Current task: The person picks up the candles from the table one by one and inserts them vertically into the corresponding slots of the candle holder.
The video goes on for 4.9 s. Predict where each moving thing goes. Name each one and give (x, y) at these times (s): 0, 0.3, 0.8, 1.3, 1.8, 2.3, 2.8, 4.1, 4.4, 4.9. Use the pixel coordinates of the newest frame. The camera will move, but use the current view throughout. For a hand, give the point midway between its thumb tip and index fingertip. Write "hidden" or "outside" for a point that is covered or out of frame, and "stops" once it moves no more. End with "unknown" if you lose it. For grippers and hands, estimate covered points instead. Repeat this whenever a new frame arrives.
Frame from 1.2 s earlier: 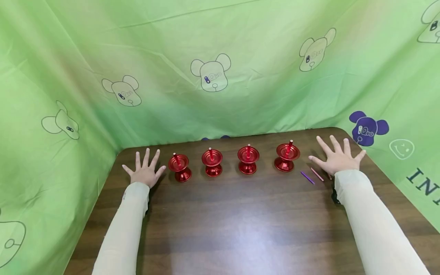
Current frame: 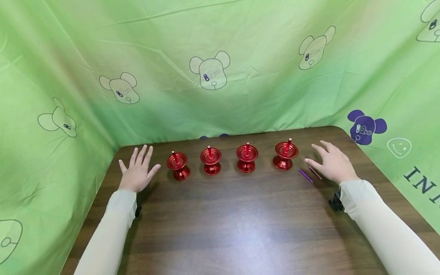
purple candle: (306, 176) (306, 176) hidden hidden hidden hidden (299, 170) (272, 170) (263, 168) (248, 165)
left hand: (168, 155) (173, 159) (180, 161) (184, 164) (186, 165) unknown
right hand: (319, 152) (317, 161) (313, 170) (312, 173) (313, 173) (312, 172) (309, 169) (282, 164) (275, 163) (258, 161)

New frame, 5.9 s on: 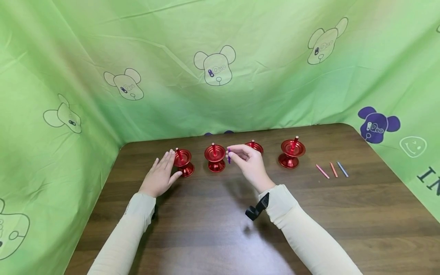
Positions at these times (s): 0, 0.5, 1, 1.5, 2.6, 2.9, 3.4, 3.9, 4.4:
purple candle: (229, 157) (215, 150) (205, 147) (196, 142) (182, 140) (178, 142) stops
right hand: (240, 151) (227, 145) (216, 140) (207, 136) (192, 135) (189, 137) (186, 138) stops

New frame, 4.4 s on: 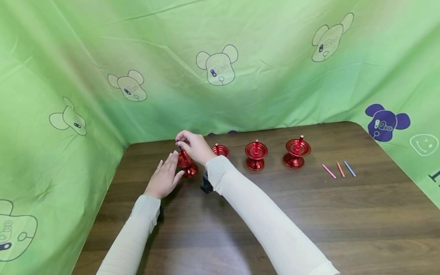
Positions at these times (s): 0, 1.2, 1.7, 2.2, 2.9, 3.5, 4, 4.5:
right hand: (188, 141) (188, 142) (189, 142) (189, 142) (200, 135) (232, 137) (268, 136) (306, 134)

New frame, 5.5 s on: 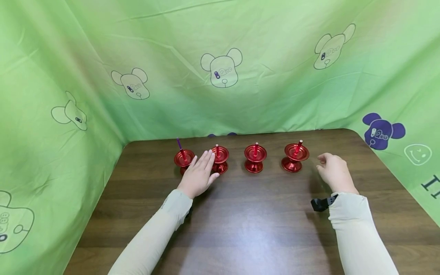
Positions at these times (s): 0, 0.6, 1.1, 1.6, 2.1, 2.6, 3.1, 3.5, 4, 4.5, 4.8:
pink candle: hidden hidden (319, 171) (319, 171) (317, 170) (306, 170) (292, 174) (284, 173) (273, 169) (260, 165) (253, 162)
right hand: (331, 162) (333, 170) (332, 171) (331, 172) (328, 172) (315, 168) (301, 168) (293, 166) (282, 163) (269, 160) (264, 156)

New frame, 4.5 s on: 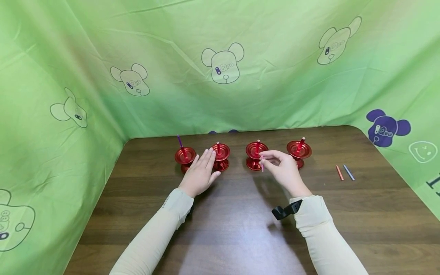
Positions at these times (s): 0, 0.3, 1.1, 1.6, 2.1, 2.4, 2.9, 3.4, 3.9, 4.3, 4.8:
pink candle: (262, 163) (255, 159) (242, 150) (234, 144) (228, 140) (224, 139) (219, 137) stops
right hand: (271, 157) (265, 154) (252, 144) (244, 137) (239, 134) (234, 133) (230, 131) (229, 132) stops

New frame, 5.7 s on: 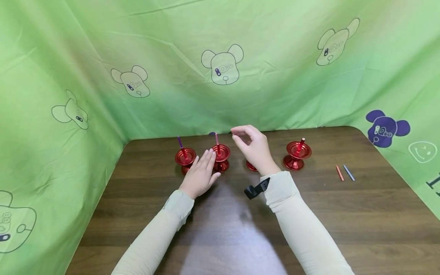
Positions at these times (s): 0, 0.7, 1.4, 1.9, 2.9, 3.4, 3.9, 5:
orange candle: (340, 173) (340, 173) hidden hidden hidden (337, 170) (333, 172) (329, 170)
left hand: (229, 163) (235, 162) (257, 159) (264, 161) unknown
right hand: (243, 133) (282, 142) (325, 143) (344, 151) (349, 168) (350, 168) (346, 172) (342, 172)

